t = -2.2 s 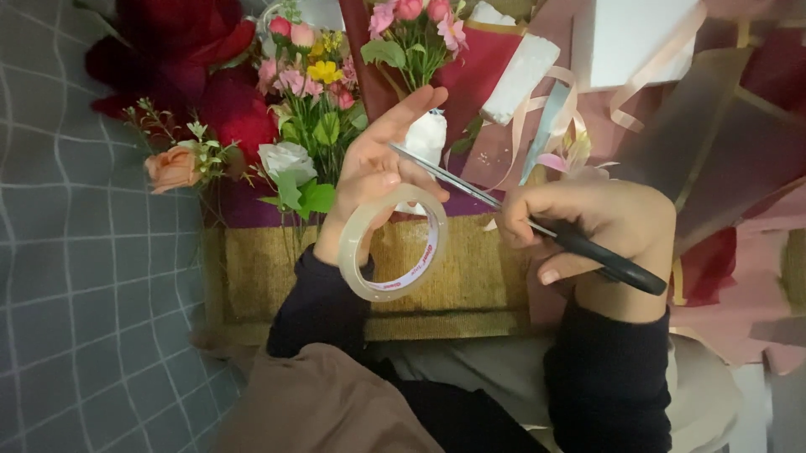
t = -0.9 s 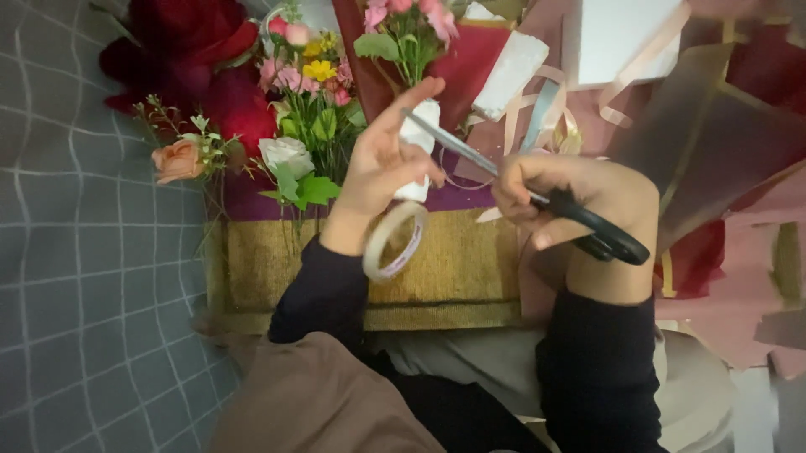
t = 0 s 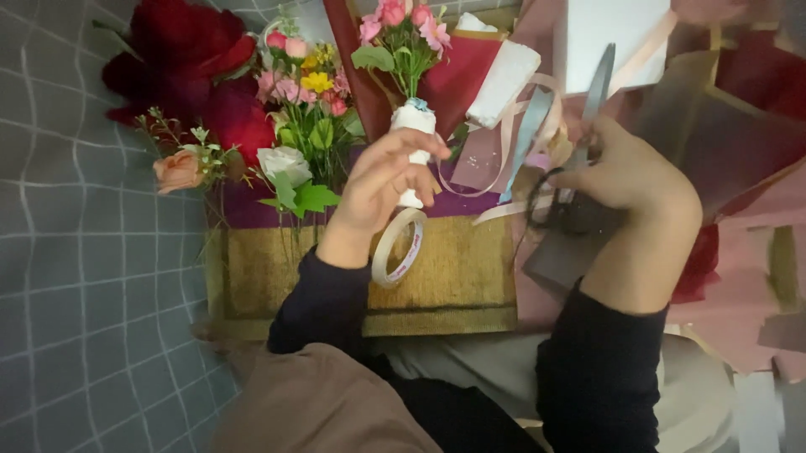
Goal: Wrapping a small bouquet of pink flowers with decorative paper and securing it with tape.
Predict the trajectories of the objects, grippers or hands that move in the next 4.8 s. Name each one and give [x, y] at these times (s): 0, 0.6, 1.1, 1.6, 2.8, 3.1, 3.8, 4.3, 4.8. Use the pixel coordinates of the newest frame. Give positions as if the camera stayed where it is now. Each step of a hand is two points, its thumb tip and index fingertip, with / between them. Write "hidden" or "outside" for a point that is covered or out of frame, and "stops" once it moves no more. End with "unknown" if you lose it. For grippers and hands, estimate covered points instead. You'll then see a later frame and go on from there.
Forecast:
roll of clear tape: [399, 248] [387, 248] [378, 247] stops
black-handled scissors: [579, 154] [523, 220] stops
small pink bouquet with white base: [409, 78] [409, 78] [409, 78] [406, 84] [539, 88] [517, 125] [498, 161] [485, 185] [472, 182]
gold-edged maroon wrapping paper: [353, 69] [353, 69] [353, 69] [353, 82] [516, 60] [546, 69] [539, 131] [550, 126] [549, 118]
left hand: [409, 153]/[437, 151] [398, 154]/[440, 171] [372, 131]/[360, 164] [419, 159]/[387, 161] [446, 167]/[420, 142] [451, 171]/[433, 166] [450, 178]/[446, 185] [449, 182]/[441, 182] [440, 177]/[433, 180]
right hand: [557, 183]/[576, 141] [447, 162]/[438, 155] [489, 114]/[487, 107] [492, 109]/[501, 62] [634, 130]/[641, 129] [533, 158]/[535, 165] [458, 188]/[459, 189] [456, 168]/[457, 167] [451, 181]/[449, 154]

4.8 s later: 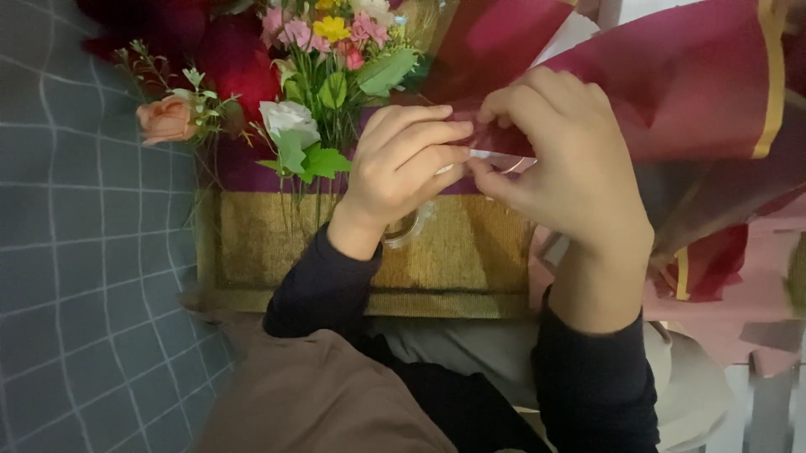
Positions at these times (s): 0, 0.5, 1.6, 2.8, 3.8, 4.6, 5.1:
small pink bouquet with white base: [510, 160] [505, 158] [521, 154] [500, 162] [494, 160] [490, 161] [594, 70]
gold-edged maroon wrapping paper: [661, 86] [658, 95] [649, 86] [652, 102] [673, 91] [670, 93] [607, 11]
left hand: [470, 151]/[462, 153] [472, 153]/[463, 151] [482, 177]/[472, 142] [475, 162]/[469, 161] [473, 160]/[469, 166] [475, 158]/[468, 168] [462, 125]/[450, 110]
right hand: [482, 156]/[486, 124] [484, 167]/[493, 130] [478, 181]/[502, 128] [501, 123]/[500, 130] [510, 109]/[504, 108] [512, 111]/[485, 113] [707, 127]/outside

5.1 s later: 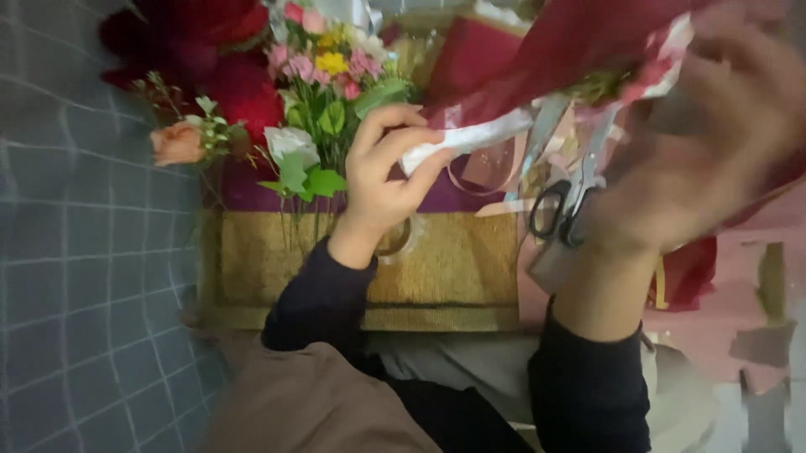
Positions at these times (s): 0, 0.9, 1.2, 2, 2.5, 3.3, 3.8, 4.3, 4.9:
small pink bouquet with white base: [560, 101] [496, 34] [469, 87] [477, 72] [476, 79] [461, 77] [460, 79] [458, 82] [422, 95]
gold-edged maroon wrapping paper: [567, 53] outside [350, 43] [357, 10] [342, 46] [330, 43] [334, 49] [332, 42] [319, 76]
left hand: [448, 148]/[437, 136] [333, 74]/[362, 38] [332, 11]/[358, 5] outside [458, 144]/[443, 97] [429, 99]/[325, 39] [343, 22]/outside [378, 105]/[350, 55] [373, 113]/[365, 89]
right hand: [653, 147]/[725, 88] [453, 169]/[470, 101] [472, 188]/[472, 144] [489, 172]/[494, 107] [473, 203]/[459, 145] [458, 200]/[444, 143] [461, 200]/[446, 153] [456, 201]/[443, 139] [443, 201]/[428, 139]

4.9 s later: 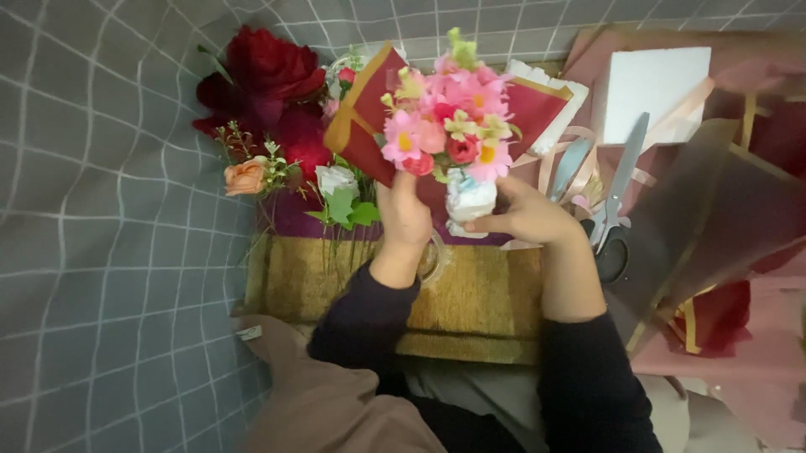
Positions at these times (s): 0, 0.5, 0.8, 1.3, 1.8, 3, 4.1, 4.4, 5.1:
small pink bouquet with white base: [456, 136] [442, 147] [437, 143] [453, 143] [439, 139] [417, 147] [462, 182] [445, 163] [475, 116]
gold-edged maroon wrapping paper: [368, 120] [358, 124] [355, 121] [363, 124] [350, 120] [343, 126] [387, 127] [376, 112] [408, 81]
gold-edged maroon wrapping paper: [531, 111] [531, 111] [531, 111] [531, 111] [531, 111] [516, 106] [524, 125] [507, 106] [562, 96]
left hand: [412, 151]/[406, 131] [344, 125]/[334, 92] [321, 120]/[342, 91] [214, 161]/[248, 77] [364, 174]/[390, 148] [374, 173]/[403, 136] [424, 218]/[423, 195] [400, 166]/[398, 150] [473, 211]/[442, 138]
right hand: [472, 230]/[460, 174] [460, 233]/[452, 175] [461, 226]/[451, 177] [469, 230]/[457, 180] [448, 246]/[435, 187] [513, 150]/[542, 137] [488, 182]/[471, 136] [459, 232]/[448, 153] [459, 181]/[479, 133]

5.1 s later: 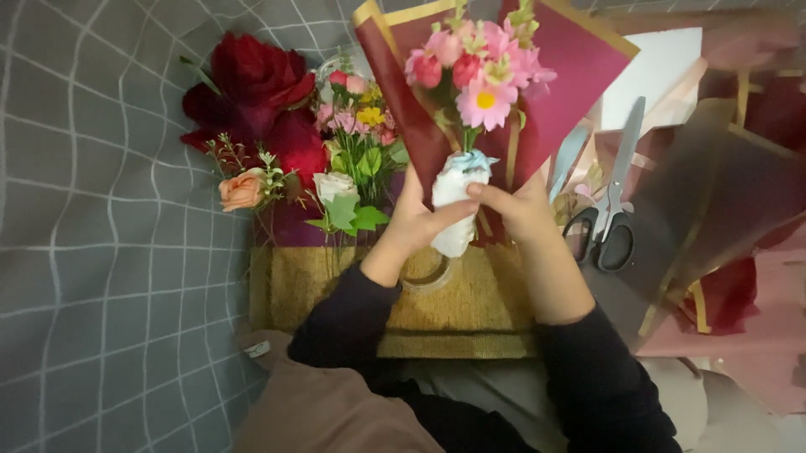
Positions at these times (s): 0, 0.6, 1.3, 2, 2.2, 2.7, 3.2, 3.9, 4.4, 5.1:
small pink bouquet with white base: [475, 113] [457, 113] [491, 156] [514, 150] [517, 141] [515, 155] [504, 156] [534, 203] [524, 176] [538, 196]
gold-edged maroon wrapping paper: [403, 82] [376, 100] [403, 116] [432, 107] [434, 98] [430, 106] [429, 103] [490, 154] [476, 125] [494, 182]
gold-edged maroon wrapping paper: [567, 88] [571, 107] [613, 78] [554, 65] [553, 56] [558, 67] [551, 73] [592, 117] [597, 87] [569, 118]
left hand: [478, 209]/[441, 137] [473, 201]/[423, 145] [479, 262]/[465, 173] [486, 244]/[440, 148] [485, 236]/[439, 146] [487, 235]/[445, 142] [484, 237]/[452, 168] [480, 247]/[473, 177] [481, 232]/[465, 169] [457, 214]/[454, 159]
right hand: [463, 180]/[480, 130] [492, 179]/[534, 138] [580, 138]/[553, 104] [498, 184]/[507, 130] [477, 198]/[489, 140] [473, 211]/[478, 168] [522, 194]/[526, 122] [624, 124]/[621, 121] [637, 92]/[639, 80] [551, 137]/[571, 144]

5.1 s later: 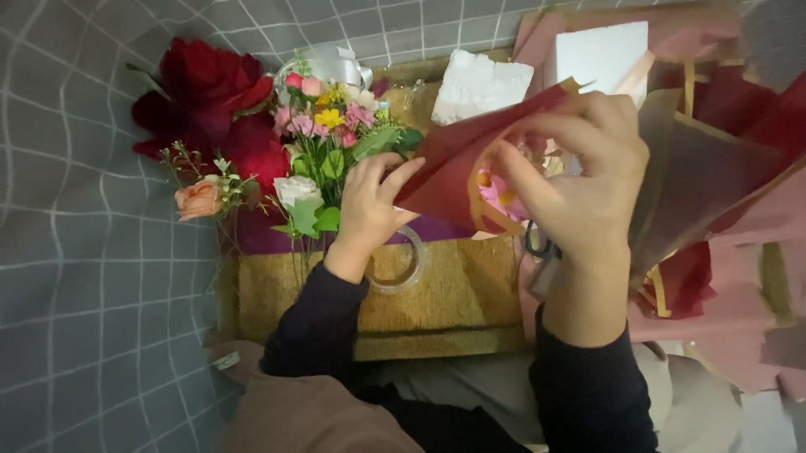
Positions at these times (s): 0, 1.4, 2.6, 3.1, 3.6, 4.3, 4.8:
small pink bouquet with white base: [501, 191] [377, 110] [413, 113] [438, 121] [434, 121] [440, 130] [442, 132]
gold-edged maroon wrapping paper: [453, 179] [278, 82] [324, 80] [351, 82] [342, 88] [351, 97] [357, 99]
gold-edged maroon wrapping paper: [523, 113] [438, 29] [482, 33] [531, 53] [491, 34] [503, 53] [497, 58]
left hand: [425, 213]/[416, 158] [428, 208]/[395, 154] [443, 216]/[408, 144] [444, 235]/[416, 153] [449, 228]/[422, 157] [438, 195]/[386, 135] [433, 211]/[389, 150]
right hand: [497, 131]/[517, 137] [603, 126]/[610, 87] [438, 165]/[437, 120] [487, 122]/[476, 124] [452, 171]/[459, 110] [407, 211]/[403, 183] [391, 204]/[405, 154]

